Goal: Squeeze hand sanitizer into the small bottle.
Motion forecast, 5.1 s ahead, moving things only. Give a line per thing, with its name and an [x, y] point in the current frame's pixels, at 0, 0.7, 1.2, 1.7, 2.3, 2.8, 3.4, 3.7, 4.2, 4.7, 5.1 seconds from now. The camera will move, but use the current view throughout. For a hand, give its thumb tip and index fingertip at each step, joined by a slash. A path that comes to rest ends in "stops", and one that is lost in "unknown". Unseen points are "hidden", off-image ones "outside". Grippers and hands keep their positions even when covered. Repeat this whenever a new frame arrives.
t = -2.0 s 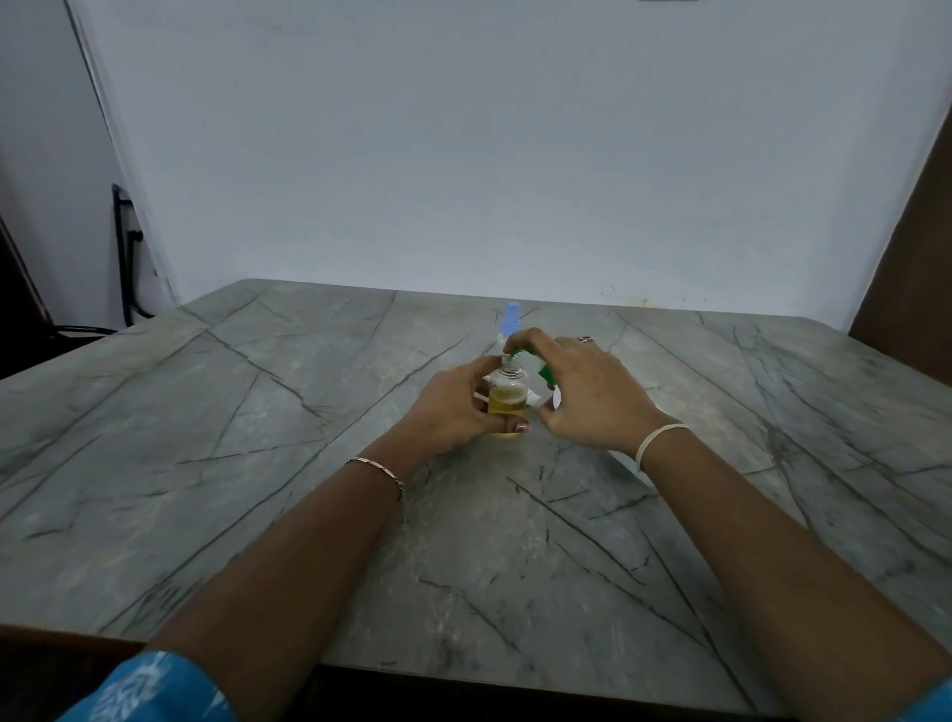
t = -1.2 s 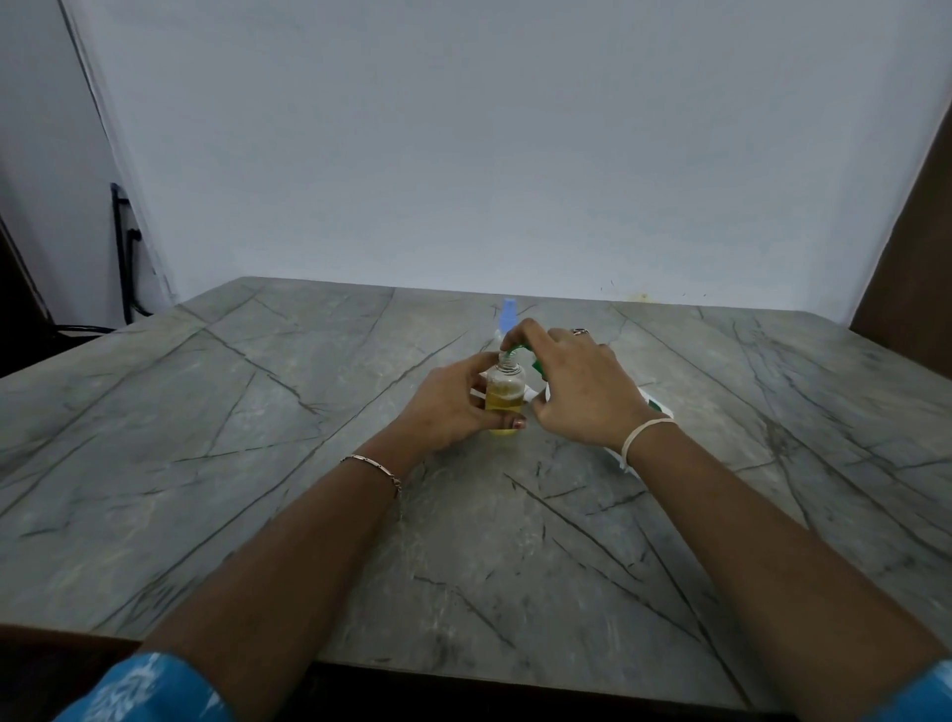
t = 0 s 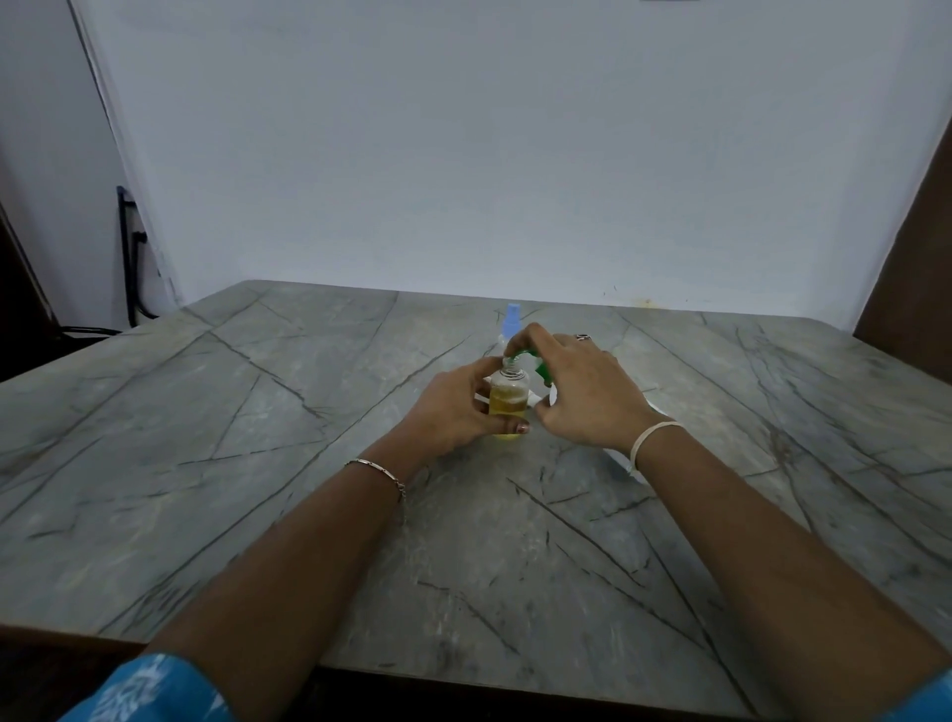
right hand: [529, 404]/[512, 348] [522, 405]/[511, 344] [524, 406]/[513, 343] [525, 405]/[514, 346] [528, 419]/[526, 324] [543, 414]/[525, 333] [543, 413]/[523, 332] [545, 413]/[521, 321] [538, 414]/[521, 331] stops

